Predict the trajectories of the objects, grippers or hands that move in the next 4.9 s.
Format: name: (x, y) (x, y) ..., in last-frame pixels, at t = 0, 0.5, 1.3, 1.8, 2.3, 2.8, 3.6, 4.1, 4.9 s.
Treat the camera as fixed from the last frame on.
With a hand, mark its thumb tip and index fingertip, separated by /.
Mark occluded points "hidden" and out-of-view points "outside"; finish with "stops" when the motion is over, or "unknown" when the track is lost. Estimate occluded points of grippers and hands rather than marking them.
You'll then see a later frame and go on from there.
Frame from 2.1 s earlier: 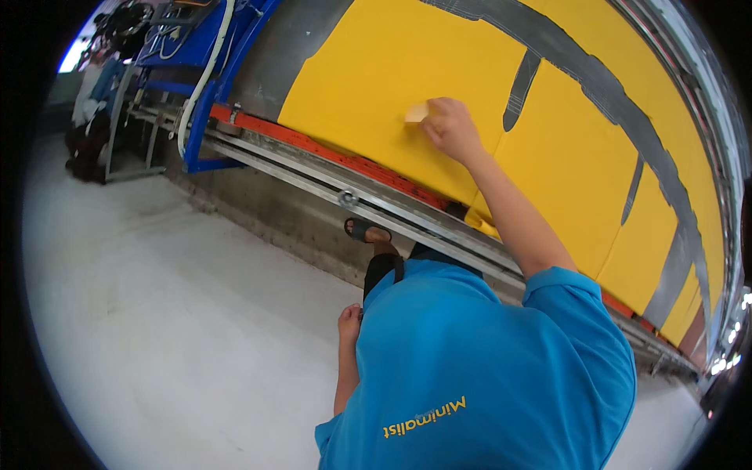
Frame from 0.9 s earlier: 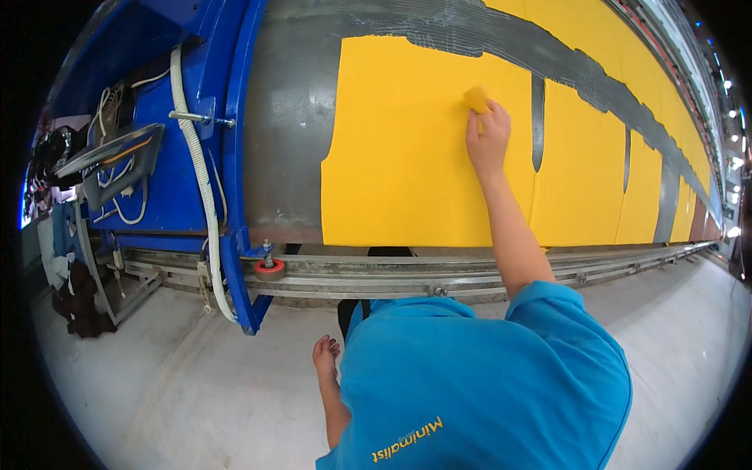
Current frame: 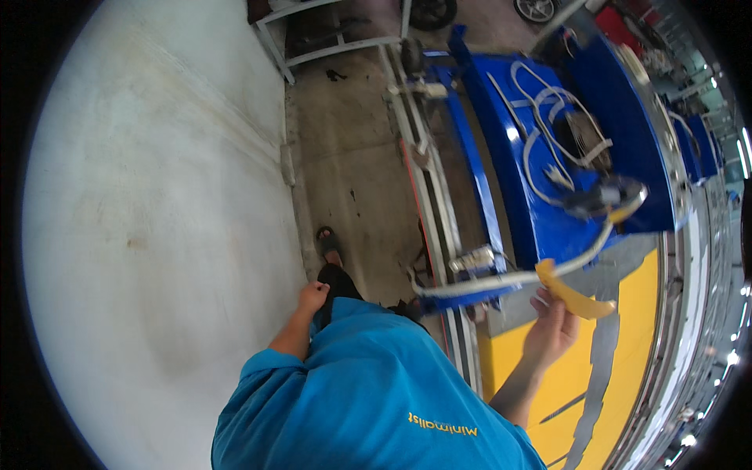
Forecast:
strip of yellow adhesive tape: (571, 297) (365, 103) outside (431, 7) outside (561, 12) (632, 82) (662, 137) (677, 233)
left hand: (326, 285)/(323, 288) (272, 203)/(271, 207) (273, 108)/(273, 112) (341, 30)/(335, 35) outside (555, 9)/(557, 12) (632, 78)/(630, 79) (664, 137)/(660, 135) (677, 224)/(676, 226)
right hand: (562, 302)/(563, 286) (361, 120)/(369, 102) outside (432, 8)/(429, 10) outside (561, 8)/(557, 9) (633, 83)/(631, 82) (662, 133)/(661, 134) (679, 227)/(678, 225)

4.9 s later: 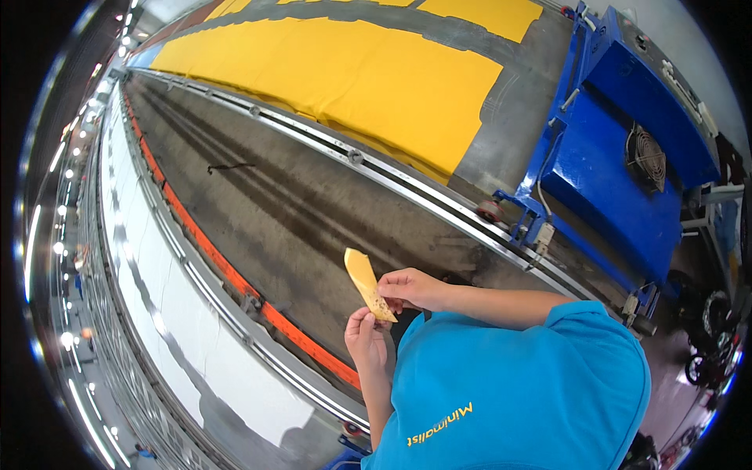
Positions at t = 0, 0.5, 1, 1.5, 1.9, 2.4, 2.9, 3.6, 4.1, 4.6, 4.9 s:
strip of yellow adhesive tape: (365, 283) (293, 203) (338, 106) (403, 55) (471, 49) (385, 48) (292, 59) (290, 46) (231, 53) (267, 36) (274, 23)
left hand: (368, 314)/(367, 309) (281, 223)/(284, 219) (255, 177)/(267, 179) (252, 241)/(254, 249) (254, 185)/(257, 193) (255, 202)/(256, 209) (244, 223)/(250, 228) (207, 196)/(208, 202) (189, 149)/(192, 154) stops
right hand: (379, 290)/(378, 299) (296, 197)/(296, 202) (345, 103)/(344, 107) (408, 59)/(410, 57) (462, 59)/(471, 60) (379, 56)/(383, 58) (295, 64)/(295, 62) (284, 55)/(287, 56) (228, 59)/(232, 61) (265, 41)/(268, 38) (271, 26)/(276, 24)

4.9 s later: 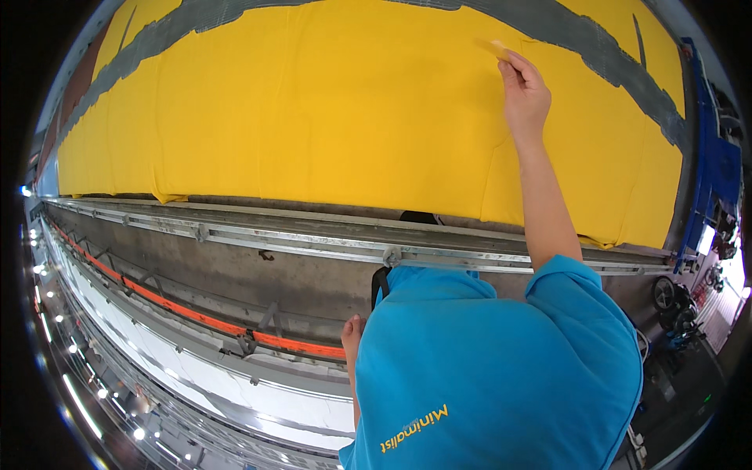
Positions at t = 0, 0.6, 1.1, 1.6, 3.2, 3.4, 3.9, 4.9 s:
strip of yellow adhesive tape: (497, 51) (352, 170) (413, 154) (243, 129) (128, 123) (133, 138) (154, 158) (130, 69)
left hand: (355, 316)/(363, 322) (326, 307)/(332, 308) (275, 314)/(280, 314) (261, 303)/(266, 303) (69, 329)/(59, 310) (61, 331)/(51, 311) (50, 305)/(43, 282) unknown
right hand: (503, 65)/(505, 55) (367, 173)/(367, 170) (404, 176)/(407, 173) (246, 152)/(253, 147) (130, 135)/(136, 130) (141, 155)/(145, 152) (156, 164)/(158, 162) (134, 83)/(135, 79)

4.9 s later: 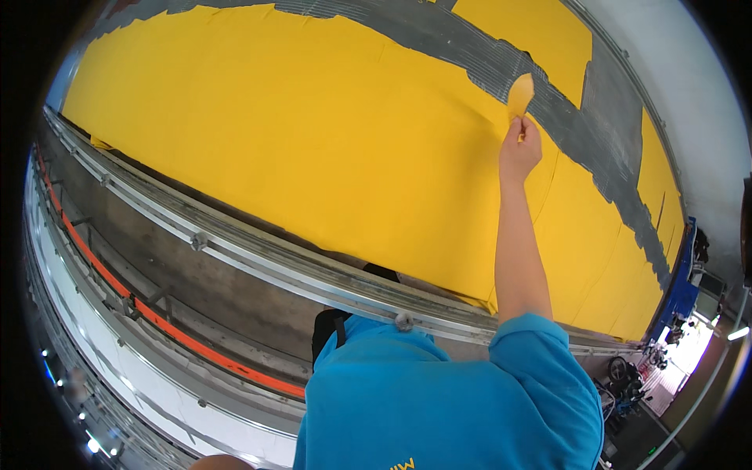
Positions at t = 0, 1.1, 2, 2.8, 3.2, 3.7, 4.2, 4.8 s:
strip of yellow adhesive tape: (519, 99) (322, 110) (215, 25) (198, 18) (138, 96) (162, 100) (159, 53) (160, 28)
right hand: (513, 123)/(516, 120) (347, 121)/(352, 117) (221, 43)/(220, 40) (196, 36)/(199, 34) (144, 102)/(144, 100) (157, 119)/(162, 117) (151, 74)/(156, 72) (154, 43)/(159, 41)

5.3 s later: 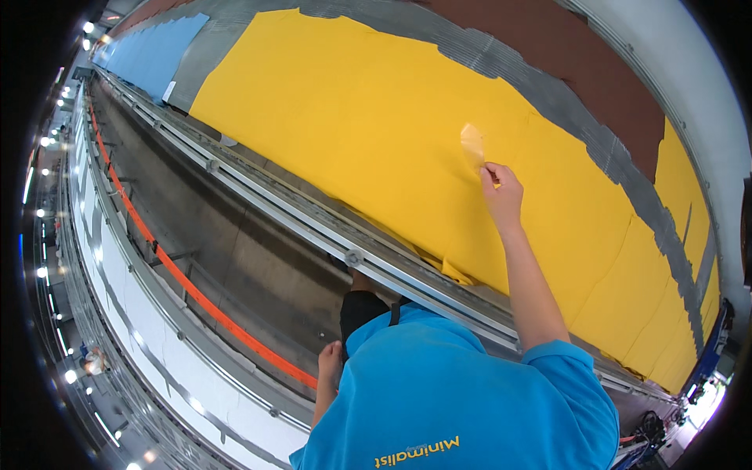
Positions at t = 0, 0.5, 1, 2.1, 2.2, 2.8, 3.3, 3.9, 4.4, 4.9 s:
strip of yellow adhesive tape: (472, 147) (360, 159) (321, 94) (306, 23) (294, 18) (295, 23) (299, 19) (232, 31) (171, 60) (153, 86)
left hand: (338, 344)/(342, 346) (272, 327)/(278, 330) (240, 278)/(247, 281) (185, 219)/(191, 223) (185, 237)/(191, 243) (153, 215)/(158, 220) (150, 194)/(154, 200) (142, 170)/(147, 174) (149, 208)/(154, 212) (130, 197)/(134, 201)
right hand: (485, 171)/(487, 166) (370, 181)/(374, 177) (322, 111)/(328, 110) (304, 33)/(311, 31) (294, 30)/(300, 28) (289, 34)/(297, 32) (298, 26)/(303, 25) (227, 40)/(233, 40) (169, 67)/(173, 65) (153, 89)/(155, 86)

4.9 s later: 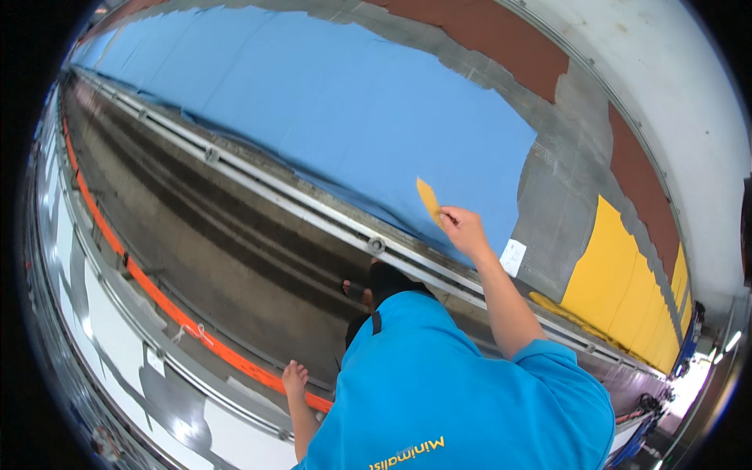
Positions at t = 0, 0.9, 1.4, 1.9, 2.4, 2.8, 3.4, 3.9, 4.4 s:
strip of yellow adhesive tape: (430, 201) (414, 103) (496, 109) (505, 109) (357, 65) (357, 62) (298, 82) (246, 87) (199, 46)
left hand: (292, 360)/(297, 361) (257, 308)/(262, 312) (219, 291)/(224, 299) (235, 244)/(237, 249) (224, 266)/(228, 274) (227, 283)/(232, 290) (190, 273)/(196, 279) (166, 264)/(171, 268) (132, 225)/(138, 230)
right hand: (445, 215)/(442, 207) (429, 115)/(429, 111) (501, 126)/(503, 123) (500, 126)/(502, 120) (379, 68)/(376, 62) (379, 62)/(379, 60) (305, 90)/(307, 86) (246, 101)/(249, 98) (200, 52)/(205, 50)

